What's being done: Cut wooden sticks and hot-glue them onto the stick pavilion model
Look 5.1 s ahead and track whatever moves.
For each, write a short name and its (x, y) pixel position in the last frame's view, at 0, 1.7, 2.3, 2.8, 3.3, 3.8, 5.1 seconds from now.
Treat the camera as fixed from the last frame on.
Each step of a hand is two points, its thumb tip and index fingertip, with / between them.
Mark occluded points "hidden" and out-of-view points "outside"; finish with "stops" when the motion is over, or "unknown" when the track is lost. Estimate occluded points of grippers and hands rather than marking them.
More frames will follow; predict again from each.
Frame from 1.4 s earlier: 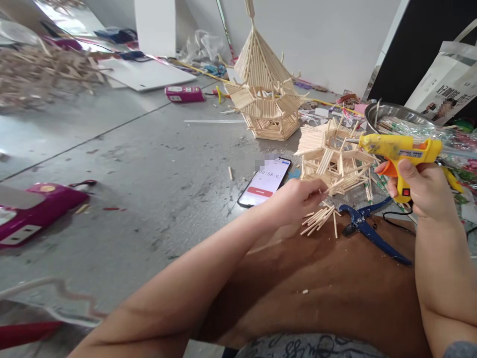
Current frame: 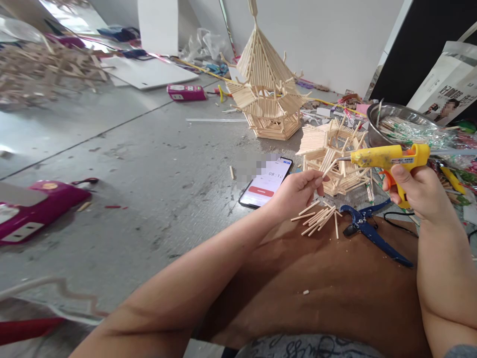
yellow hot glue gun: (392, 158) (370, 151) (353, 151) (350, 151) (351, 151) (378, 150) (366, 150)
short wooden stick: (326, 170) (310, 156) (307, 152) (307, 153) (308, 153) (316, 159) (322, 159)
left hand: (321, 180)/(327, 185) (306, 164)/(303, 176) (306, 163)/(304, 171) (305, 164)/(303, 173) (306, 164)/(305, 173) (313, 168)/(307, 178) (321, 168)/(314, 179)
right hand: (393, 168)/(386, 178) (367, 168)/(367, 167) (348, 165)/(353, 161) (345, 165)/(353, 160) (347, 167)/(353, 161) (374, 163)/(376, 168) (360, 160)/(364, 166)

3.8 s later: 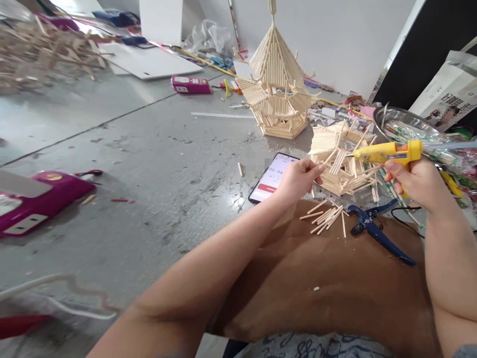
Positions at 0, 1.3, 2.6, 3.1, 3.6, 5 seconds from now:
yellow hot glue gun: (390, 153) (378, 153) (372, 154) (382, 153) (379, 154) (377, 155)
left hand: (325, 167)/(318, 177) (332, 168)/(325, 178) (329, 171)/(331, 180) stops
right hand: (387, 165)/(386, 170) (372, 162)/(374, 168) (367, 164)/(370, 168) (374, 161)/(375, 167) (371, 164)/(375, 171) (370, 164)/(372, 169)

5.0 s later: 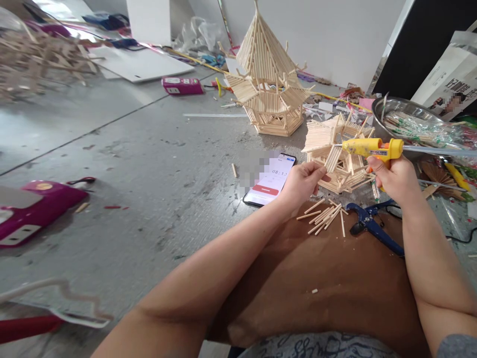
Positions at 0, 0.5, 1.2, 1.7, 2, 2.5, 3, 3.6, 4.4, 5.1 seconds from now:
yellow hot glue gun: (375, 149) (372, 150) (374, 150) (375, 150) (370, 151) (385, 147) (386, 148) (380, 147) (387, 146) (412, 143)
left hand: (326, 168)/(328, 180) (326, 169)/(327, 177) (326, 165)/(327, 175) (326, 166)/(326, 176) (327, 166)/(327, 176) (323, 164)/(322, 178) (322, 171)/(314, 175) (323, 169)/(313, 171) (323, 171)/(311, 170) (310, 215)/(310, 215)
right hand: (368, 160)/(371, 164) (366, 160)/(368, 167) (368, 161)/(369, 161) (368, 160)/(369, 165) (363, 162)/(365, 167) (378, 158)/(376, 162) (380, 158)/(377, 164) (375, 155)/(366, 160) (382, 152)/(372, 161) (406, 152)/(394, 148)

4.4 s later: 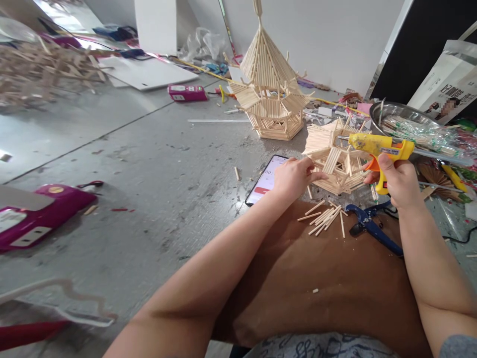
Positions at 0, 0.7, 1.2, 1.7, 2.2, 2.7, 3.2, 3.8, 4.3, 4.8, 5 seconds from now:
yellow hot glue gun: (383, 148) (406, 145) (410, 144) (414, 145) (413, 148) (380, 157) (374, 157) (418, 148) (400, 157) stops
short wooden stick: hidden hidden hidden (336, 187) (340, 186) (350, 194) (345, 192) (336, 175) stops
left hand: (323, 173)/(311, 172) (311, 217)/(310, 216) (311, 219)/(311, 218) (322, 202)/(328, 205) (341, 202)/(341, 209) (350, 210)/(351, 221) (346, 202)/(350, 208) (335, 181)/(329, 189) stops
right hand: (379, 154)/(369, 163) (400, 154)/(390, 150) (403, 154)/(392, 147) (403, 159)/(397, 157) (405, 161)/(398, 166) (387, 163)/(366, 166) (378, 164)/(360, 174) (418, 158)/(402, 160) (401, 164)/(394, 176) stops

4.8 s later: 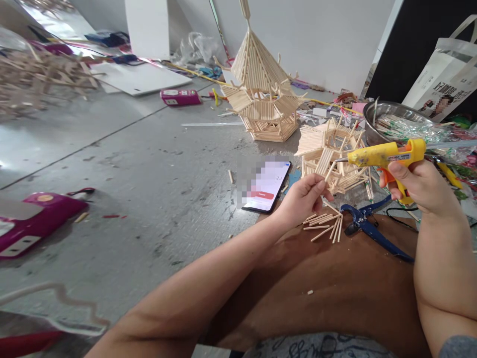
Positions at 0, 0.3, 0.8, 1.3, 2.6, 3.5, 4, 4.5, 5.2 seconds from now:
yellow hot glue gun: (390, 156) (390, 156) (390, 156) (376, 161) hidden hidden (375, 155) stops
short wooden stick: (328, 173) (328, 173) (328, 173) (321, 164) (328, 169) (328, 164) stops
right hand: (389, 163)/(386, 175) (389, 163)/(386, 176) (387, 164)/(387, 178) (372, 175)/(373, 176) unknown

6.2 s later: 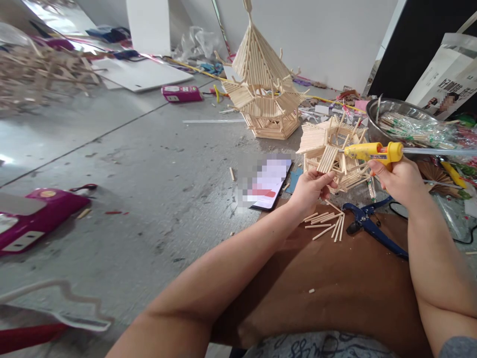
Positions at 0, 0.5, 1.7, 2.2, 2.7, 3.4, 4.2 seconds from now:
yellow hot glue gun: (376, 152) (375, 153) (384, 151) (391, 150) (393, 152) (396, 154) (394, 156)
short wooden stick: hidden hidden (306, 219) (317, 204) (329, 190) (331, 170) (332, 171)
left hand: (338, 172)/(331, 180) (337, 172)/(332, 179) (334, 182)/(324, 188) (322, 218)/(318, 219) (325, 201)/(326, 205) (330, 181)/(330, 186) (332, 183)/(331, 187)
right hand: (369, 163)/(372, 170) (369, 163)/(372, 171) (378, 162)/(378, 165) (385, 163)/(383, 167) unknown

